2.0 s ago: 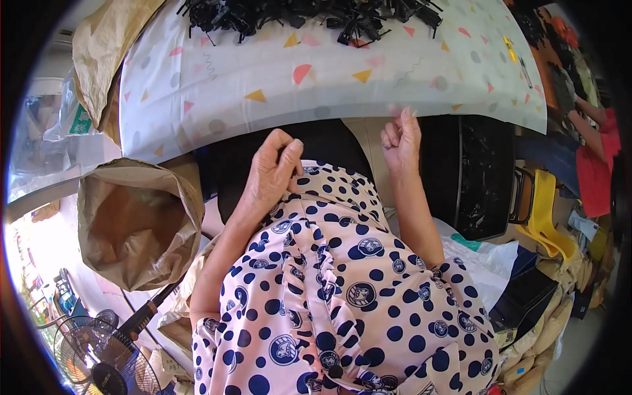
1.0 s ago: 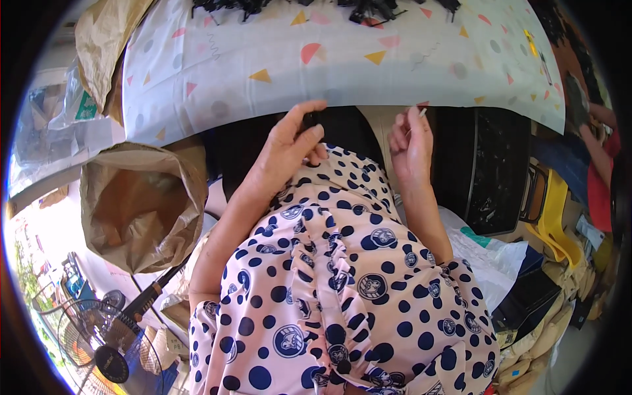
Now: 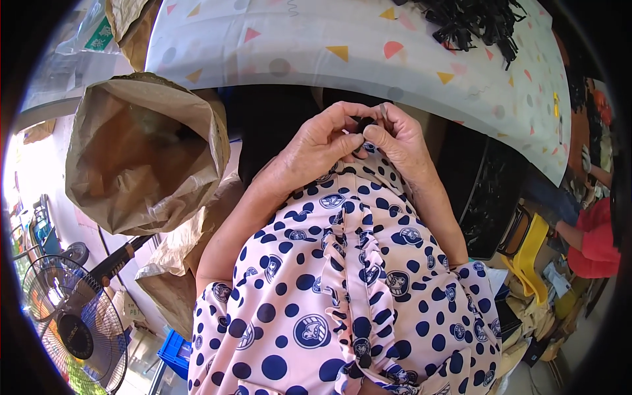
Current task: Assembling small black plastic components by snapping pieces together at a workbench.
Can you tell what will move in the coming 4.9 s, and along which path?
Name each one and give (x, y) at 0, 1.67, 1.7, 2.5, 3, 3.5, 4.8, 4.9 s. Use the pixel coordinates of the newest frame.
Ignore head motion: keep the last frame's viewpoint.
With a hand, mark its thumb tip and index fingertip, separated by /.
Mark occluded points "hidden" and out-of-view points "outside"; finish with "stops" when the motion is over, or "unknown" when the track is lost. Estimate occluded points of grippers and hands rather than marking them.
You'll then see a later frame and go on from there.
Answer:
small metal blade: hidden (358, 91) (356, 93) hidden hidden hidden (364, 39) (368, 39)
black plastic clip: (364, 124) (350, 86) (349, 88) (221, 114) hidden hidden hidden hidden
black plastic clip: hidden hidden hidden hidden (442, 50) (438, 12) (355, 38) (361, 38)
left hand: (360, 136)/(372, 114) (340, 100)/(341, 74) (342, 101)/(343, 74) (232, 124)/(225, 100) (269, 79)/(276, 43) (386, 44)/outside (360, 52)/(358, 31) (362, 51)/(363, 29)
right hand: (363, 128)/(365, 122) (363, 92)/(340, 82) (362, 93)/(340, 84) (385, 91)/(382, 69) (462, 63)/(450, 40) (429, 18)/(424, 10) (367, 38)/(362, 50) (371, 39)/(367, 52)

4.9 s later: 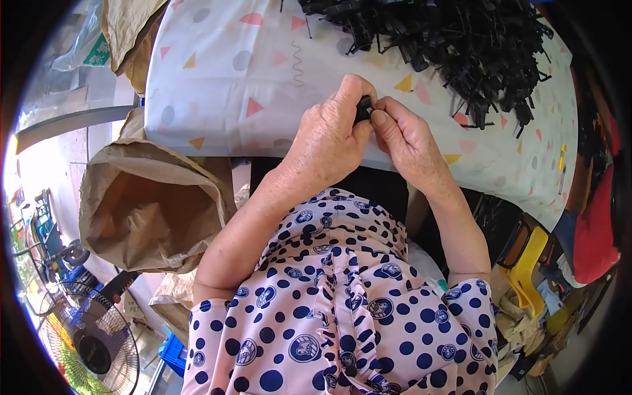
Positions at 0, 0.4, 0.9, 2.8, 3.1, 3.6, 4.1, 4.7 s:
small metal blade: (370, 111) hidden hidden hidden hidden hidden hidden (372, 169)
black plastic clip: (363, 109) (384, 101) (352, 100) (427, 138) (391, 171) (380, 190) hidden hidden
black plastic clip: hidden hidden hidden hidden (473, 115) (426, 127) (368, 151) (366, 170)
left hand: (363, 122)/(366, 99) (374, 105)/(380, 82) (348, 99)/(363, 70) (423, 149)/(441, 123) (404, 137)/(410, 154) (416, 148)/(419, 123) (368, 168)/(373, 135) (363, 179)/(373, 157)
right hand: (373, 113)/(368, 123) (391, 104)/(378, 104) (386, 98)/(374, 82) (462, 152)/(459, 135) (480, 129)/(484, 117) (427, 154)/(428, 149) (390, 183)/(389, 163) (375, 174)/(365, 152)

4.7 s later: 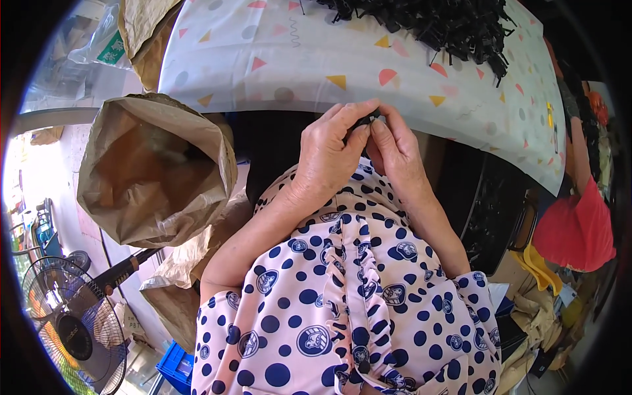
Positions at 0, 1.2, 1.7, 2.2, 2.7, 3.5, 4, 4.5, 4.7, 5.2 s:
small metal blade: (372, 119) (379, 121) (351, 133) (344, 125) (353, 106) (368, 72) (368, 103) (377, 101) (380, 100) (390, 97)
black plastic clip: (366, 119) (361, 132) (343, 133) (337, 127) hidden hidden hidden hidden hidden hidden
black plastic clip: hidden hidden hidden hidden hidden (351, 77) (357, 103) (354, 110) (359, 102) (364, 118)
left hand: (365, 129)/(372, 105) (365, 144)/(368, 118) (348, 142)/(346, 127) (339, 139)/(337, 119) (153, 154)/(146, 130) (357, 96)/(353, 66) (362, 117)/(362, 95) (356, 119)/(355, 102) (362, 111)/(361, 95) (355, 115)/(370, 95)
right hand: (375, 119)/(364, 107) (368, 126)/(366, 130) (353, 137)/(347, 140) (345, 130)/(337, 134) (433, 62)/(427, 51) (357, 78)/(358, 78) (370, 104)/(362, 109) (367, 112)/(360, 114) (378, 107)/(369, 105) (381, 102)/(371, 96)

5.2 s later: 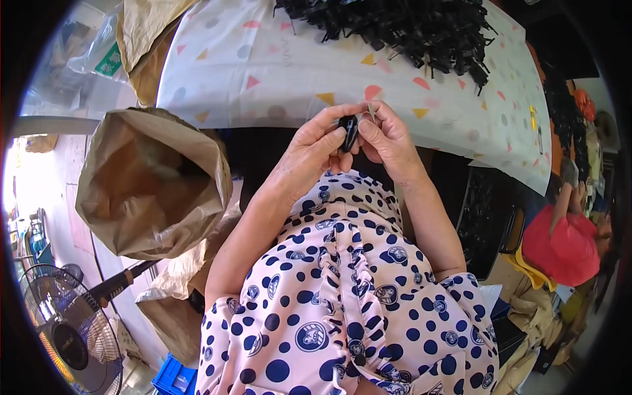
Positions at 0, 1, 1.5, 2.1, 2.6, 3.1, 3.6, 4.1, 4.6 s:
small metal blade: (371, 112) (356, 131) (407, 84) (454, 45) (389, 92) (377, 113) (365, 133) (363, 125) (361, 116)
black plastic clip: (348, 132) (353, 130) (348, 134) (343, 141) (335, 129) hidden hidden hidden (292, 160)
black plastic clip: hidden hidden hidden hidden (349, 85) (362, 113) (354, 129) (348, 129) (304, 124)
left hand: (339, 130)/(353, 110) (350, 137)/(359, 115) (352, 131)/(355, 120) (358, 111)/(368, 103) (345, 84)/(359, 80) (363, 115)/(363, 97) (361, 143)/(355, 119) (347, 139)/(345, 117) (299, 124)/(307, 103)
right hand: (363, 116)/(354, 111) (361, 131)/(346, 123) (416, 82)/(427, 82) (448, 52)/(452, 62) (381, 95)/(379, 109) (379, 139)/(375, 137) (368, 136)/(362, 139) (354, 133)/(348, 135) (348, 125)/(340, 124)

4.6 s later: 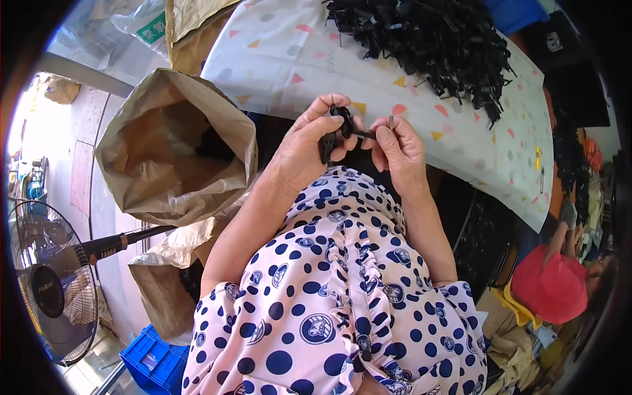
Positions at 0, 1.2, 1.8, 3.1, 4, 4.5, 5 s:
small metal blade: (391, 122) (319, 114) (279, 114) hidden (374, 87) (363, 109) (362, 112)
black plastic clip: (343, 119) (317, 110) (279, 113) hidden hidden hidden hidden
black plastic clip: hidden hidden hidden (383, 38) (358, 94) (360, 107) (358, 111)
left hand: (340, 118)/(350, 102) (315, 123)/(316, 100) (277, 123)/(278, 101) (303, 80)/(306, 65) (361, 107)/(363, 86) (358, 120)/(363, 98) (354, 118)/(364, 98)
right hand: (380, 127)/(372, 127) (324, 108)/(310, 111) (282, 111)/(271, 107) (391, 25)/(391, 26) (364, 88)/(365, 81) (369, 105)/(354, 102) (368, 111)/(354, 109)

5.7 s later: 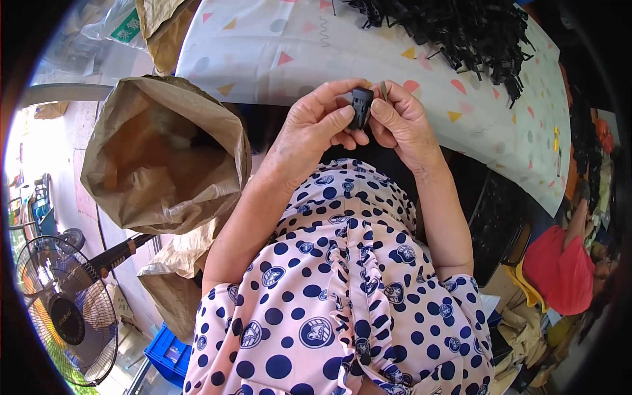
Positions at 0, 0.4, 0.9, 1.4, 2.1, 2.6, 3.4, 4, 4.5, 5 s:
small metal blade: (384, 91) (380, 104) hidden hidden hidden hidden (378, 120) (381, 100) (383, 91) (389, 102)
black plastic clip: (360, 107) (355, 114) (362, 115) (354, 108) (334, 132) (324, 146) hidden hidden (329, 147) hidden
black plastic clip: hidden hidden hidden hidden hidden (364, 117) (369, 118) (350, 93) (355, 109) (365, 115)
left hand: (353, 108)/(363, 86) (360, 128)/(363, 100) (363, 126)/(363, 108) (363, 95)/(363, 94) (343, 107)/(350, 106) (352, 104)/(376, 103) (372, 129)/(374, 108) (364, 106)/(358, 89) (348, 109)/(363, 88) (368, 128)/(376, 102)
right hand: (376, 99)/(368, 97) (364, 110)/(362, 117) (372, 119)/(363, 124) (435, 62)/(452, 63) (444, 55)/(453, 44) (398, 113)/(372, 95) (380, 124)/(373, 127) (380, 102)/(369, 99) (373, 99)/(363, 93) (376, 108)/(365, 96)

